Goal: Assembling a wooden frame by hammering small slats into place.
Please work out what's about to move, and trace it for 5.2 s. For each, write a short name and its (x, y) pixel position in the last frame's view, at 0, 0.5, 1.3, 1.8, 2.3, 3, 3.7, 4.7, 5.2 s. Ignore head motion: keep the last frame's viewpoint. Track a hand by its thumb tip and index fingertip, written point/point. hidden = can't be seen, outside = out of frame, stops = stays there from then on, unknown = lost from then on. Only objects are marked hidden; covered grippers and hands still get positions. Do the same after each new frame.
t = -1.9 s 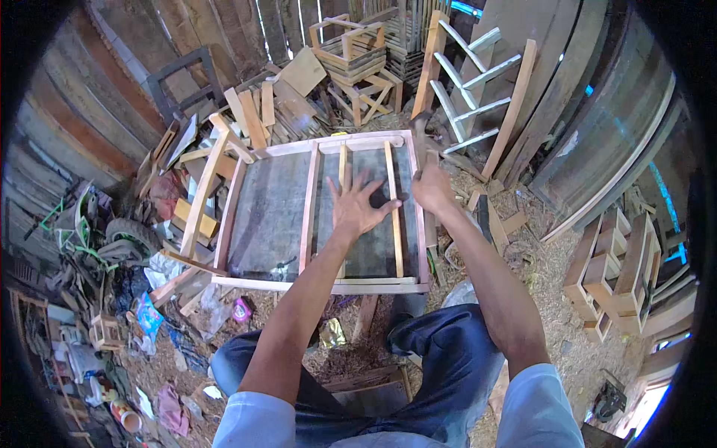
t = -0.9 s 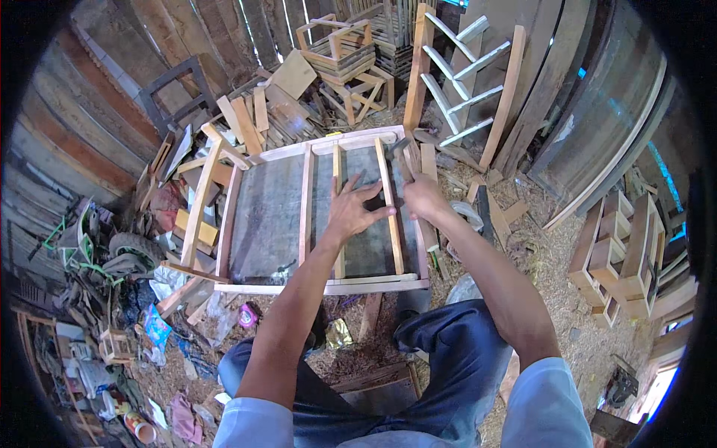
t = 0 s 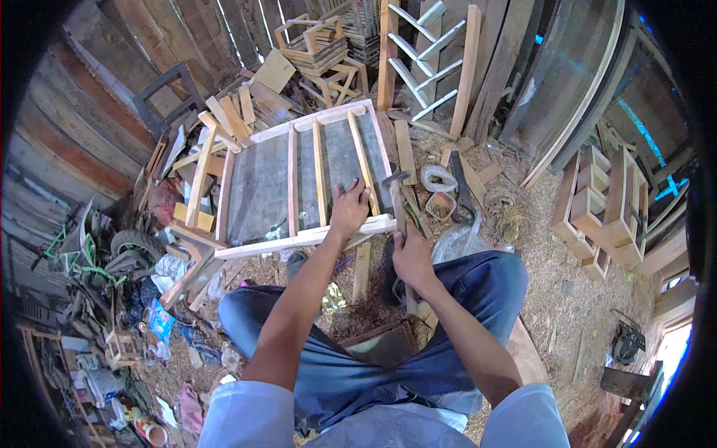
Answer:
hammer with wooden handle: (400, 218) (403, 225) (396, 230) (395, 229) (398, 229) (377, 142) (345, 158) (376, 141) (375, 160)
wooden table frame with slatted folding legs: (300, 179) (298, 183) (300, 183) (298, 184) (298, 181) (280, 191) (286, 189) (278, 192) (279, 193)
left hand: (367, 191)/(361, 178) (363, 190)/(359, 178) (364, 188)/(360, 178) (363, 191)/(361, 181) (364, 188)/(361, 181) (352, 225)/(336, 201) (351, 227)/(337, 222) (351, 208)/(341, 208) (350, 196)/(333, 172)
right hand: (397, 235)/(402, 232) (399, 243)/(402, 238) (396, 246)/(399, 244) (398, 246)/(401, 236) (400, 246)/(403, 242) (376, 153)/(387, 153) (333, 181)/(353, 177) (377, 150)/(383, 148) (379, 167)/(388, 168)

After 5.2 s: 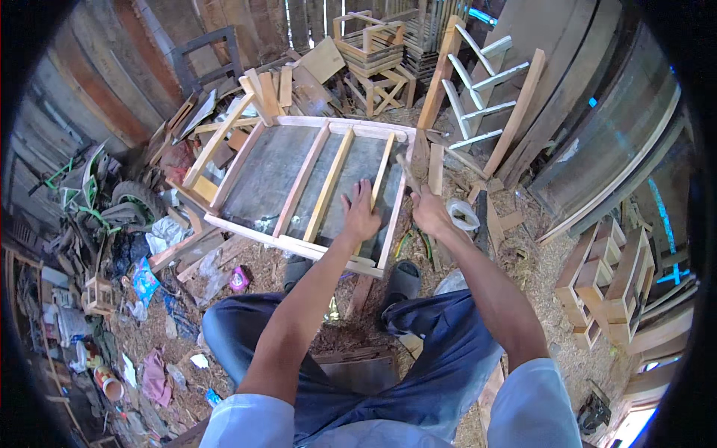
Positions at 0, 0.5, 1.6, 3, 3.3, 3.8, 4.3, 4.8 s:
hammer with wooden handle: (412, 183) (421, 159) (408, 168) (396, 226) (393, 205) (413, 186) (419, 206) (410, 216)
left hand: (377, 211)/(365, 182) (379, 209)/(372, 182) (379, 207)/(375, 187) (363, 246)/(358, 235) (357, 241)/(355, 234) (322, 204)/(315, 200) (339, 188)/(325, 189) (392, 196)/(360, 188)
right hand: (415, 191)/(422, 194) (417, 176)/(422, 182) (415, 180)/(419, 180) (409, 245)/(415, 233) (397, 226)/(408, 222) (391, 204)/(399, 202) (397, 197)/(400, 200) (392, 195)/(396, 201)

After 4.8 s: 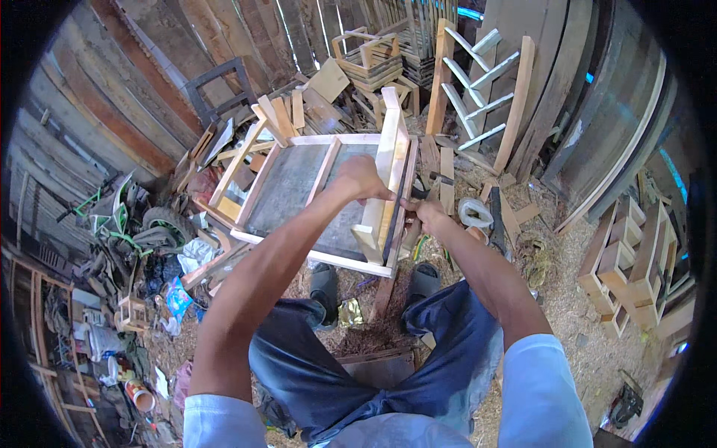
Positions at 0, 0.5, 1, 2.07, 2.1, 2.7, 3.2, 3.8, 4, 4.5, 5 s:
hammer with wooden handle: (419, 218) (408, 226) (410, 215) (429, 170) (429, 169) (428, 169) (455, 179) (332, 219) (327, 225) (323, 222) (320, 226)
wooden table frame with slatted folding legs: (323, 193) (317, 197) (322, 191) (311, 172) (311, 171) (316, 164) (328, 158) (335, 156) (329, 158) stops
left hand: (391, 199)/(361, 195) (332, 207)/(336, 196) (387, 259)/(352, 241) (307, 257)/(288, 222) (305, 262)/(286, 228) (296, 247)/(280, 215) (310, 239)/(297, 211) (303, 227)/(300, 213) stops
right hand: (399, 200)/(405, 205) (392, 202)/(399, 206) (391, 197)/(397, 203) (406, 146)/(419, 144) (400, 152)/(413, 150) (417, 172)/(429, 171) (438, 175)/(445, 175) (338, 235)/(350, 232) (334, 237)/(348, 235) stops

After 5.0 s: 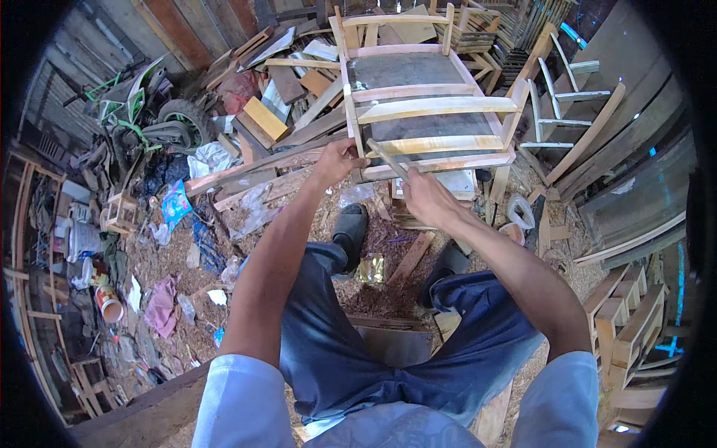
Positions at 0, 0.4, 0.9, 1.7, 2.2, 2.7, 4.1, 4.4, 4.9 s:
hammer with wooden handle: (395, 167) (401, 166) (401, 169) (402, 165) (408, 167) (421, 158) (511, 150) (511, 168) (501, 166)
wooden table frame with slatted folding legs: (419, 99) (421, 97) (417, 97) (419, 97) (420, 99) (420, 96) (414, 101) (410, 99) (406, 104)
left hand: (367, 163)/(365, 149) (370, 165)/(367, 152) (369, 165)/(366, 150) (373, 166)/(369, 150) (370, 168)/(368, 152) (365, 162)/(369, 150) (356, 166)/(351, 161) (341, 156)/(339, 150) (341, 144)/(334, 152)
right hand: (413, 189)/(418, 183) (420, 191)/(421, 185) (421, 190)/(419, 174) (422, 193)/(423, 185) (425, 189)/(425, 184) (429, 177)/(435, 180) (510, 128)/(510, 128) (502, 140)/(492, 149) (487, 144)/(489, 152)

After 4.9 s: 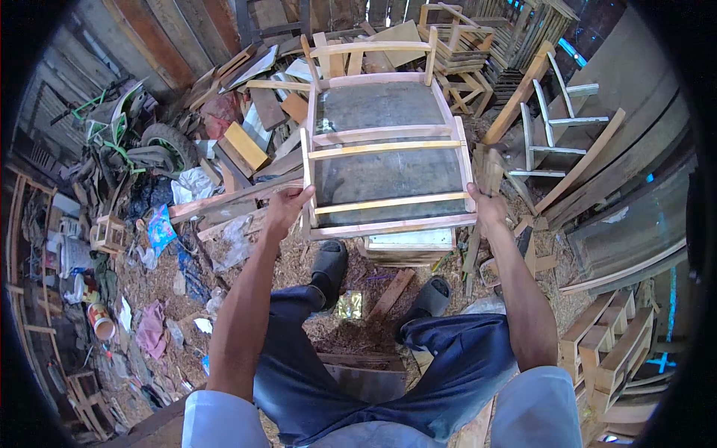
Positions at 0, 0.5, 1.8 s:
wooden table frame with slatted folding legs: (383, 143) (388, 143) (375, 156)
left hand: (313, 189)/(308, 195) (322, 189)/(307, 196) (312, 216)/(308, 181)

